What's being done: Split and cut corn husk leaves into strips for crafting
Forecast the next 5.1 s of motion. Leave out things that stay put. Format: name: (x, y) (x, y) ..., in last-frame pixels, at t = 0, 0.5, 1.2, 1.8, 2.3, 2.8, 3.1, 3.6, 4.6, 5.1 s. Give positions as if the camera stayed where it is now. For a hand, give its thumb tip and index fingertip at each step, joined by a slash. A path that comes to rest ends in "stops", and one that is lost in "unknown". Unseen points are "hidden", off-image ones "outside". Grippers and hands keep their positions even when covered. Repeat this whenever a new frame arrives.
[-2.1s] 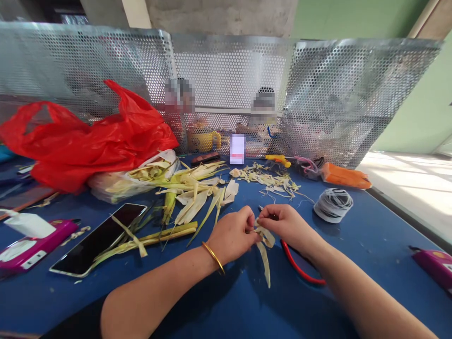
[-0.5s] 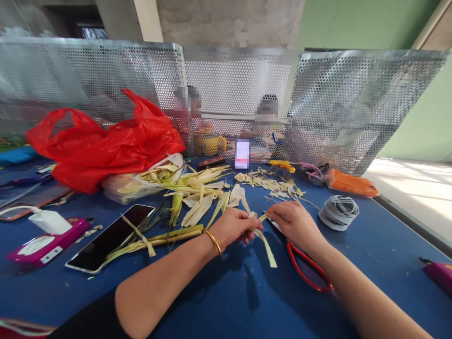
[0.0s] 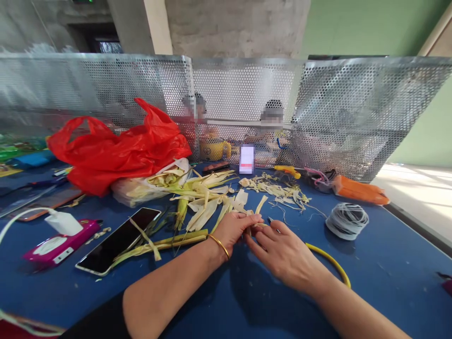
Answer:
pale woven corn husk strips: (256, 216) (259, 214) (258, 220) (256, 218) (263, 221) (270, 235) (269, 235) (268, 246) (264, 230) (261, 214)
left hand: (265, 218)/(263, 224) (271, 220)/(267, 223) (269, 218)/(264, 219) (261, 209)/(260, 218) (268, 218)/(264, 223) (275, 236)/(273, 242) (274, 232)/(273, 241) (280, 247)/(269, 261) (273, 226)/(269, 236) (270, 219)/(266, 211)
right hand: (255, 249)/(246, 242) (261, 237)/(259, 244) (254, 263)/(254, 274) (266, 224)/(267, 230) (270, 214)/(271, 228) (273, 213)/(279, 229) (276, 209)/(281, 228) (262, 227)/(264, 236) (274, 216)/(272, 223) (256, 231)/(260, 238)

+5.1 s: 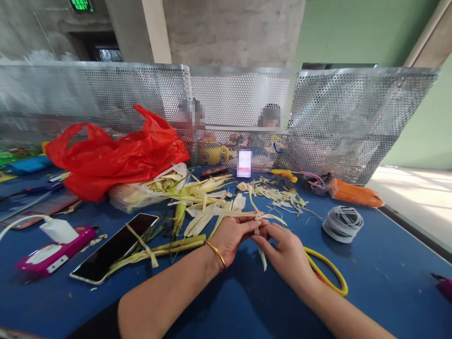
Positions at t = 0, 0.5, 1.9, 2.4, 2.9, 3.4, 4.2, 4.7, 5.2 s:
pale woven corn husk strips: (258, 218) (258, 219) (265, 232) (265, 242) (270, 256) (263, 243) (256, 223) (260, 209) (254, 217)
left hand: (267, 222)/(264, 215) (265, 223)/(262, 215) (268, 228)/(266, 238) (271, 235)/(271, 252) (278, 259)/(276, 275) (271, 236)/(267, 245) (264, 223)/(263, 219) (259, 219)/(261, 204) (258, 213)/(260, 210)
right hand: (254, 235)/(258, 242) (257, 235)/(264, 250) (268, 218)/(270, 231) (273, 216)/(278, 231) (264, 227)/(273, 242) (267, 226)/(270, 235) (253, 240)/(266, 258) (265, 227)/(264, 235) (273, 225)/(267, 233)

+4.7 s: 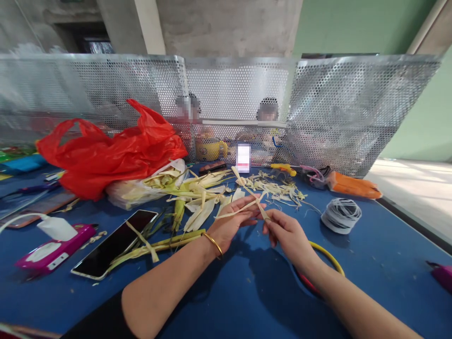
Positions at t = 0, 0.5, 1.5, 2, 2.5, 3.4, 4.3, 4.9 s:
pale woven corn husk strips: (259, 202) (253, 211) (263, 227) (252, 217) (251, 220) (258, 233) (256, 223) (261, 222)
left hand: (258, 213)/(259, 198) (257, 206)/(259, 204) (266, 221)/(270, 222) (252, 209)/(257, 212) (257, 212)/(255, 215) (261, 223)/(268, 235) (261, 219)/(264, 213) (270, 221)/(267, 217)
right hand: (264, 220)/(263, 228) (272, 218)/(266, 226) (261, 226)/(258, 233) (263, 225)/(259, 209) (263, 235)/(255, 234) (269, 219)/(267, 222) (263, 227)/(263, 233) (264, 225)/(261, 229)

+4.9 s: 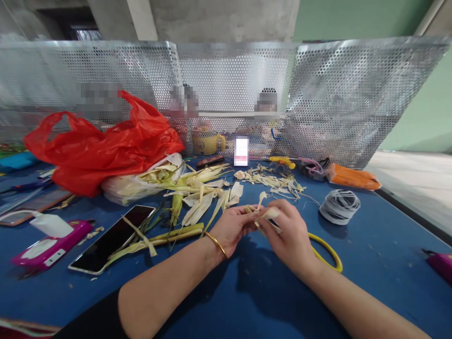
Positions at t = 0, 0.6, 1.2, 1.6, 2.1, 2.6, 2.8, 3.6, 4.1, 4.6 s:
pale woven corn husk strips: (258, 215) (249, 211) (262, 218) (262, 216) (252, 208) (258, 215) (259, 217) (259, 223) (260, 222) (262, 231)
left hand: (268, 213)/(265, 210) (255, 206)/(249, 202) (273, 225)/(271, 231) (273, 223)/(270, 230) (260, 208)/(253, 205) (264, 215)/(252, 212) (265, 219)/(253, 216) (261, 226)/(253, 220) (266, 229)/(258, 223) (267, 232)/(264, 239)
right hand: (262, 218)/(259, 222) (259, 222)/(251, 218) (267, 210)/(268, 220) (266, 210)/(269, 220) (274, 213)/(263, 214) (269, 205)/(264, 208) (271, 201)/(269, 210) (264, 221)/(270, 228) (260, 220)/(261, 214) (261, 218)/(264, 225)

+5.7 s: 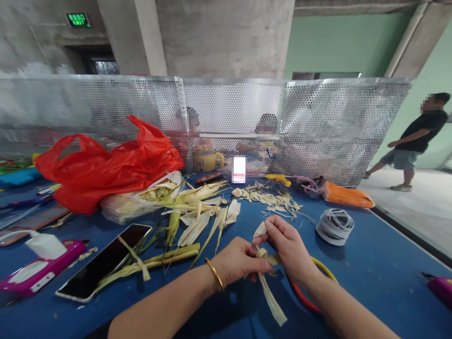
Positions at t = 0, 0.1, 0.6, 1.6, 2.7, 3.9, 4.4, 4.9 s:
pale woven corn husk strips: (263, 256) (261, 249) (253, 240) (250, 230) (250, 228) (257, 245) (261, 261) (263, 257)
left hand: (276, 264)/(269, 273) (273, 257)/(268, 266) (262, 245)/(259, 252) (260, 230)/(255, 234) (256, 228)/(247, 233) (263, 234)/(264, 253) (267, 253)/(268, 269) (270, 258)/(270, 273)
right hand: (265, 218)/(266, 228) (265, 219)/(263, 219) (263, 230)/(257, 235) (248, 260)/(245, 266) (257, 236)/(269, 250) (272, 214)/(280, 234) (261, 229)/(262, 233) (260, 229)/(264, 241)

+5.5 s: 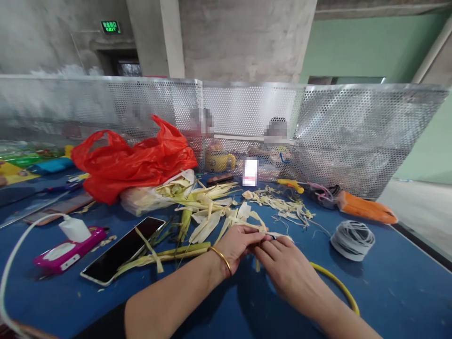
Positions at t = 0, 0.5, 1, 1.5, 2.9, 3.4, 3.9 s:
pale woven corn husk strips: (264, 235) (258, 235) (254, 225) (258, 232) (263, 245) (259, 233) (258, 234)
left hand: (272, 235)/(269, 234) (270, 236)/(265, 234) (260, 222)/(263, 225) (270, 231)/(262, 238) (278, 243)/(268, 256) (268, 227)/(268, 239) (270, 234)/(268, 234)
right hand: (262, 260)/(251, 255) (262, 265)/(256, 274) (272, 244)/(267, 232) (265, 246)/(269, 261) (271, 240)/(274, 252) (283, 230)/(277, 221) (261, 260)/(254, 262)

